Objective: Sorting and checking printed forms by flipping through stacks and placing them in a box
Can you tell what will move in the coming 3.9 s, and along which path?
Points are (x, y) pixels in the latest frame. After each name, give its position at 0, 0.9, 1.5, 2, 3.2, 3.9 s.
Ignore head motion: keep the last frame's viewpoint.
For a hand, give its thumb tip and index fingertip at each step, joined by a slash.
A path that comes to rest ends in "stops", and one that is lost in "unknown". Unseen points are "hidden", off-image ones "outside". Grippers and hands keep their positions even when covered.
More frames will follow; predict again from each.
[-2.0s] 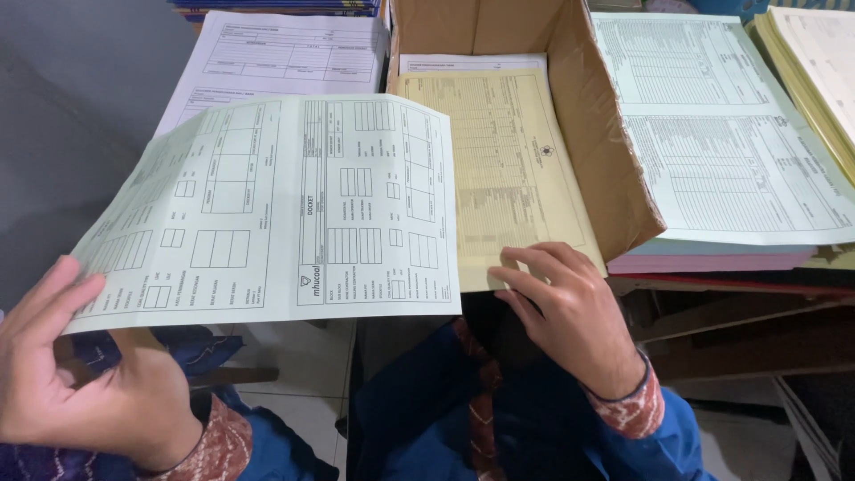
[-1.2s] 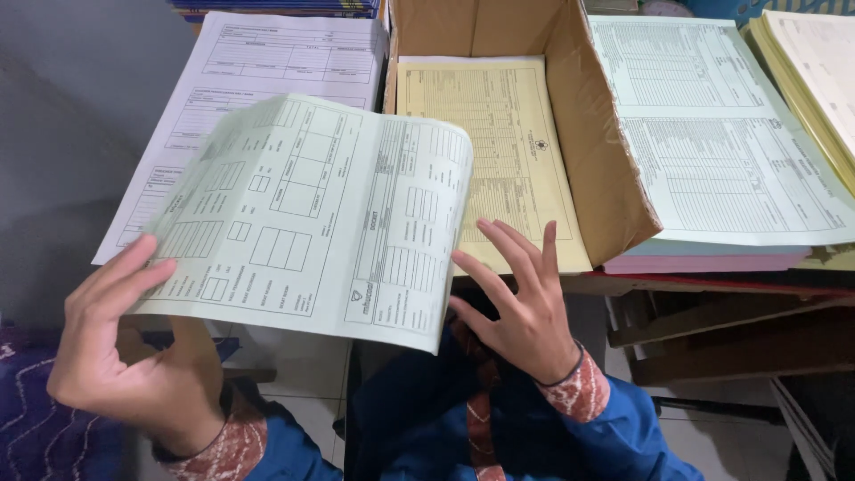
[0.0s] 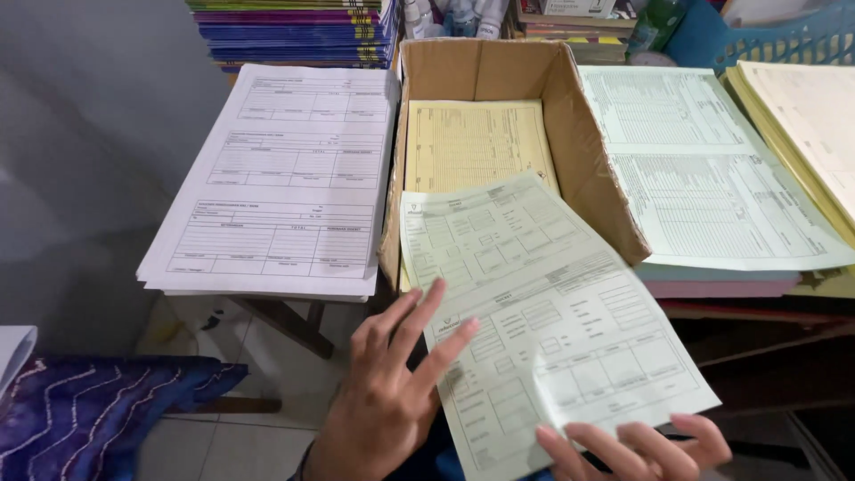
light green docket form: (532, 305) (489, 233) (486, 211) (479, 191) (512, 117) (512, 117)
white three-section form: (289, 167) (289, 167) (289, 167) (289, 167) (433, 219) (487, 192)
left hand: (402, 360)/(472, 320) (478, 368)/(491, 279) (508, 339)/(498, 262) (493, 306)/(489, 269) (473, 346)/(474, 336) (514, 308)/(517, 277)
right hand: (558, 433)/(551, 431) (520, 357)/(510, 286) (550, 316)/(523, 272) (519, 301)/(511, 276) (535, 326)/(609, 267) (572, 290)/(565, 293)

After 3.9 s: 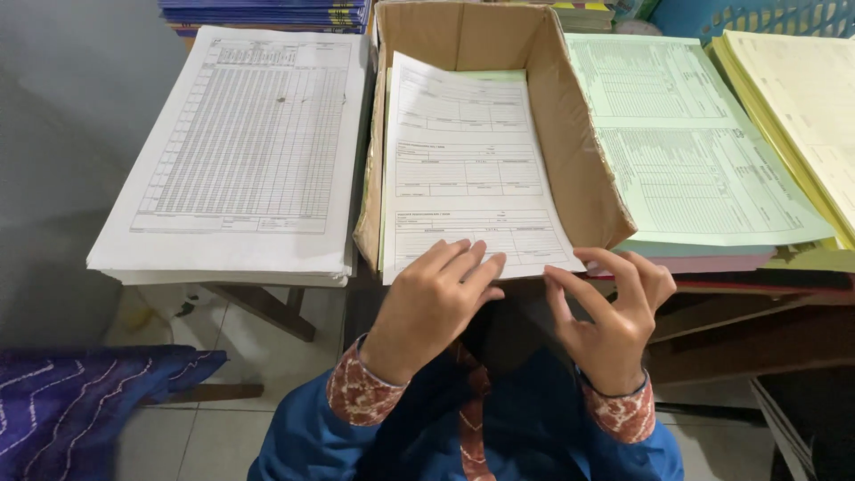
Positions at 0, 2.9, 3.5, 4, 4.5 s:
white three-section form: (470, 167) (467, 149) stops
pale yellow form with crest: (804, 110) hidden hidden (687, 123) (571, 143)
left hand: (498, 288)/(501, 256) (356, 262)/(312, 221) (356, 264)/(314, 227) (436, 292)/(406, 267) (499, 275)/(504, 264)

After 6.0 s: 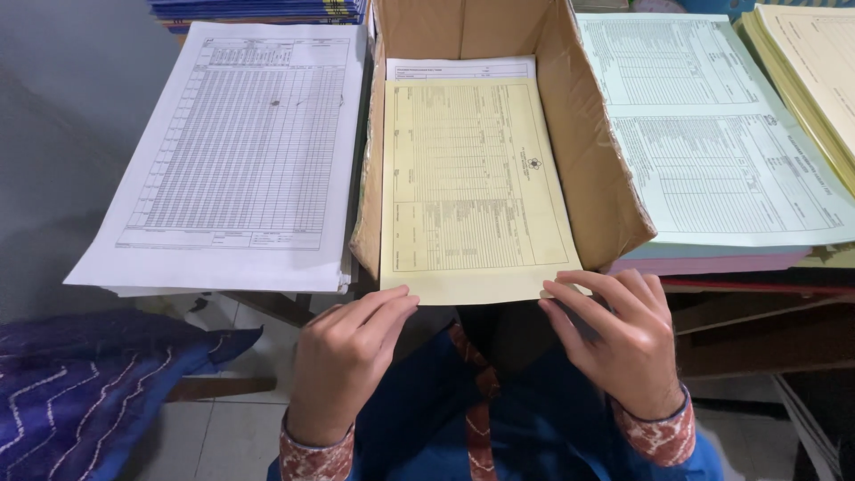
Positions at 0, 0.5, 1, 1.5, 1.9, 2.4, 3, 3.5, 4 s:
pale yellow form with crest: (470, 182) (466, 157) stops
light green two-table form: (688, 120) (688, 120) (688, 120) (688, 120) (688, 120) (688, 120) (713, 119) (708, 128) (598, 142)
left hand: (410, 309)/(412, 299) (413, 288)/(412, 276) (348, 308)/(336, 303) (341, 287)/(318, 270) (466, 300)/(459, 280) (460, 296)/(457, 268) (457, 299)/(454, 270) (455, 299)/(452, 269) (478, 288)/(459, 271)
right hand: (542, 296)/(547, 287) (543, 270)/(546, 270) (545, 270)/(546, 261) (541, 277)/(542, 265) (699, 250)/(691, 232) (696, 239)/(694, 236) (727, 223)/(719, 234) (744, 195)/(767, 206) (551, 256)/(556, 258)

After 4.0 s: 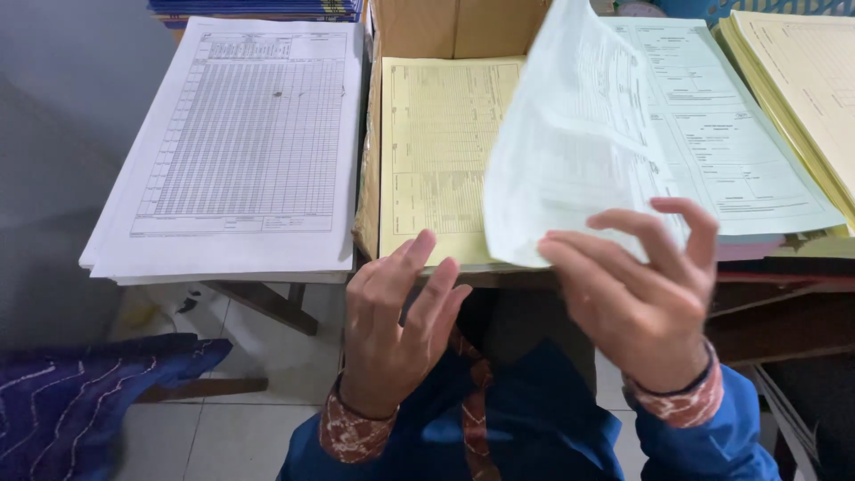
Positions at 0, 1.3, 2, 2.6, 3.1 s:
light green two-table form: (581, 140) (454, 154) stops
white dense grid form: (247, 138) (247, 138) (229, 181) (423, 187) (463, 181)
left hand: (468, 282)/(451, 264) (415, 270)/(413, 262) (234, 288)/(254, 285) (460, 313)/(464, 303) (489, 285)/(499, 275)
right hand: (538, 249)/(543, 251) (519, 266)/(527, 261) (511, 260)/(515, 243) (542, 273)/(603, 237) (571, 276)/(575, 267)

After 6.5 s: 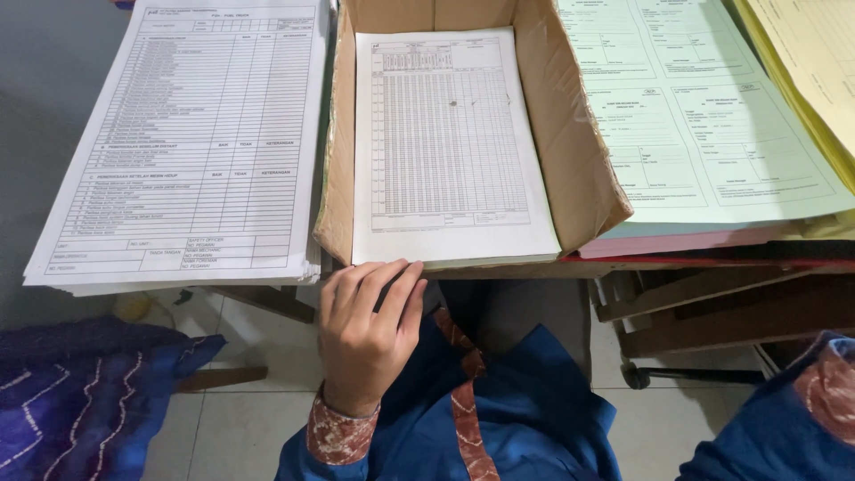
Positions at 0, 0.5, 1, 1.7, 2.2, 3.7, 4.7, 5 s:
yellow ruled table form: hidden hidden (797, 93) (554, 154) (456, 189) (449, 138) stops
left hand: (422, 276)/(420, 266) (422, 276)/(420, 265) (426, 276)/(424, 265) (468, 281)/(467, 268) (351, 288)/(396, 268) (455, 279)/(448, 251) (456, 282)/(442, 245) (453, 283)/(440, 246)

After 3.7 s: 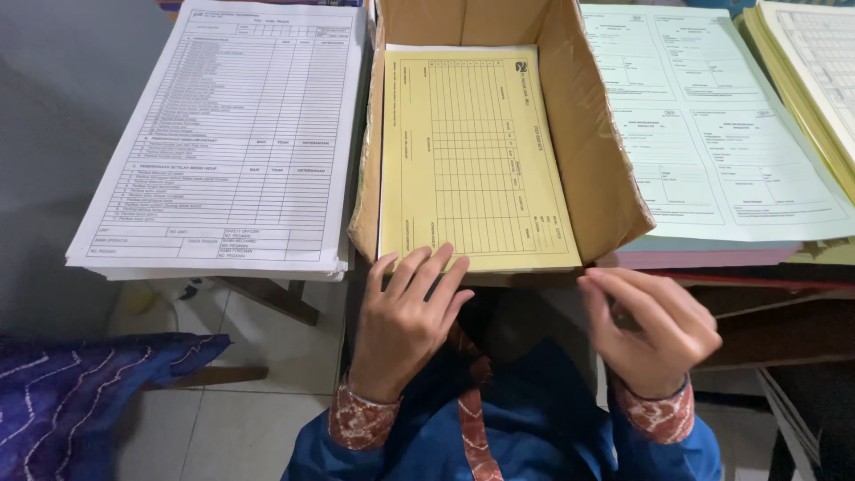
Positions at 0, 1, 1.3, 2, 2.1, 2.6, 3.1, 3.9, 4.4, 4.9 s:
white dense grid form: (448, 48) hidden hidden hidden hidden hidden hidden (399, 100) (455, 91) hidden
yellow ruled table form: (470, 154) (470, 154) (470, 154) (470, 154) (470, 154) (470, 154) (470, 154) (471, 199) (484, 112) (451, 93)
light green four-panel form: (687, 112) (687, 112) (694, 116) (703, 116) (714, 115) (569, 141) (484, 177) (534, 135) (463, 230) (457, 205)
left hand: (470, 288)/(464, 260) (469, 291)/(458, 253) (467, 292)/(456, 254) (467, 291)/(459, 254) (468, 291)/(459, 254) (481, 280)/(464, 260) (445, 290)/(447, 280) (483, 291)/(488, 286) (484, 328)/(497, 313) (477, 333)/(489, 319)
right hand: (590, 271)/(591, 274) (686, 239)/(687, 230) (692, 236)/(691, 232) (789, 190)/(805, 191) (816, 191)/(832, 193) (544, 284)/(527, 276) (538, 272)/(518, 270) (625, 142)/(631, 137) (561, 294)/(521, 291) (519, 339)/(516, 296)

